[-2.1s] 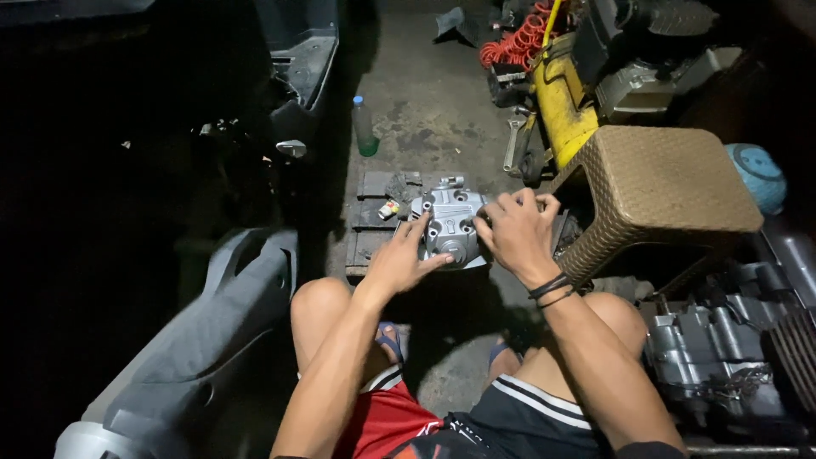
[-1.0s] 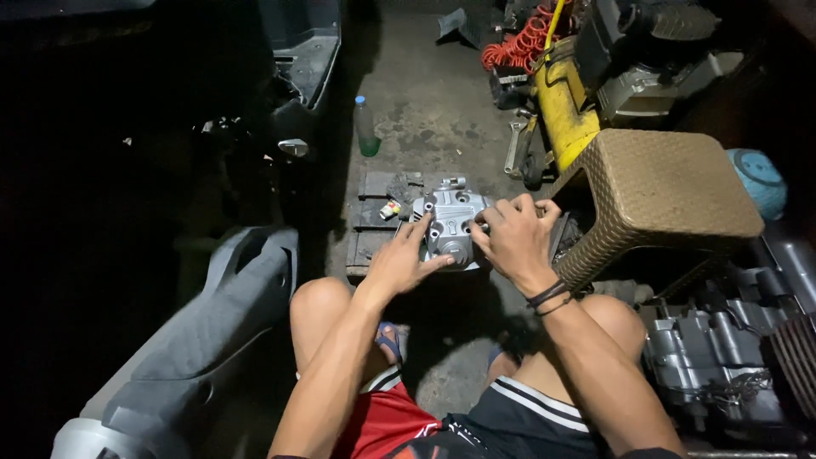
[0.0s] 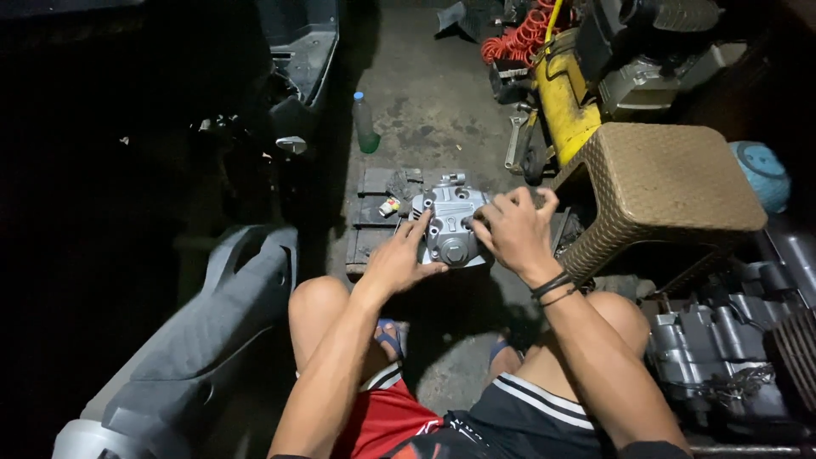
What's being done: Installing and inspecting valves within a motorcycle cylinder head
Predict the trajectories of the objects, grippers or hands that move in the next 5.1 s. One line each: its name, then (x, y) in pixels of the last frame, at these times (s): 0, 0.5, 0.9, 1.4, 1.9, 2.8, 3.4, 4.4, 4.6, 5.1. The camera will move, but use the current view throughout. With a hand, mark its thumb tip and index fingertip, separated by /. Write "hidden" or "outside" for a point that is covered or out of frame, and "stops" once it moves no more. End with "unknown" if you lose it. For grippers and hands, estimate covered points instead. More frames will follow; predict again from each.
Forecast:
small thin metal hand tool: (478, 218) (472, 227) (466, 235) (469, 236) (459, 234) (462, 234) (471, 233) (474, 241) (479, 248) (510, 232)
left hand: (442, 269)/(427, 213) (440, 270)/(425, 213) (441, 269)/(426, 213) (441, 270)/(425, 213) (439, 270)/(424, 213) (439, 270)/(423, 215) (438, 270)/(422, 216) (439, 266)/(424, 212) (438, 266)/(423, 212) (424, 271)/(408, 222)
right hand: (474, 221)/(486, 217) (469, 229)/(480, 226) (461, 241)/(474, 235) (465, 243)/(473, 234) (462, 241)/(471, 234) (463, 242)/(471, 234) (472, 242)/(481, 236) (475, 248)/(482, 245) (477, 256)/(488, 253) (506, 236)/(514, 232)

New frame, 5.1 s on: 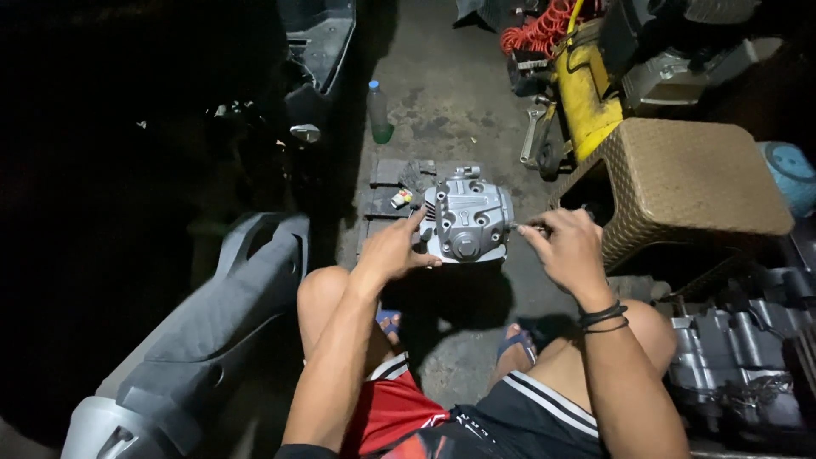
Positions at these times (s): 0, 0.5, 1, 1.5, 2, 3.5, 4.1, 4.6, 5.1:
small thin metal hand tool: (527, 227) (532, 221) (534, 223) (525, 229) (522, 229) (515, 236) (513, 240) stops
left hand: (437, 263)/(423, 213) (431, 266)/(426, 243) (422, 260)/(419, 244) (433, 264)/(432, 240) (421, 226)/(412, 228) (452, 257)/(445, 209) stops
right hand: (523, 231)/(531, 228) (526, 227)/(534, 222) (532, 229)/(536, 222) (532, 236)/(531, 229) (531, 236)/(527, 229) (517, 238)/(518, 233) (503, 242)/(519, 243) stops

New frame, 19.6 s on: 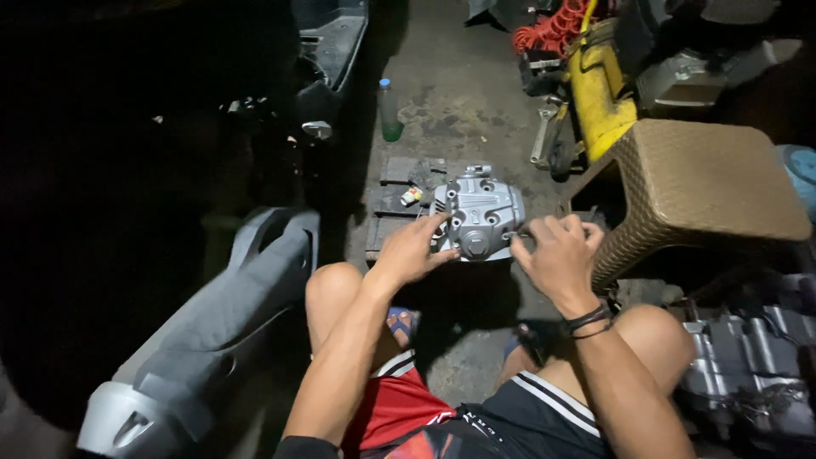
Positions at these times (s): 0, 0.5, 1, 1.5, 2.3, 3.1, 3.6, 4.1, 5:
small thin metal hand tool: (519, 233) (509, 199) (461, 197) (462, 193) (462, 194) (464, 194) (498, 195) (546, 218) (509, 234)
left hand: (452, 254)/(445, 215) (404, 224)/(387, 196) (395, 214)/(374, 193) (400, 217)/(378, 197) (402, 219)/(384, 199) (403, 219)/(384, 199) (422, 230)/(407, 205) (441, 233)/(429, 208) (446, 244)/(440, 219)
right hand: (517, 234)/(537, 237) (500, 207)/(515, 207) (455, 199)/(464, 198) (455, 195)/(464, 194) (456, 196)/(464, 194) (461, 195)/(464, 191) (494, 200)/(501, 193) (548, 227)/(554, 219) (506, 234)/(521, 242)

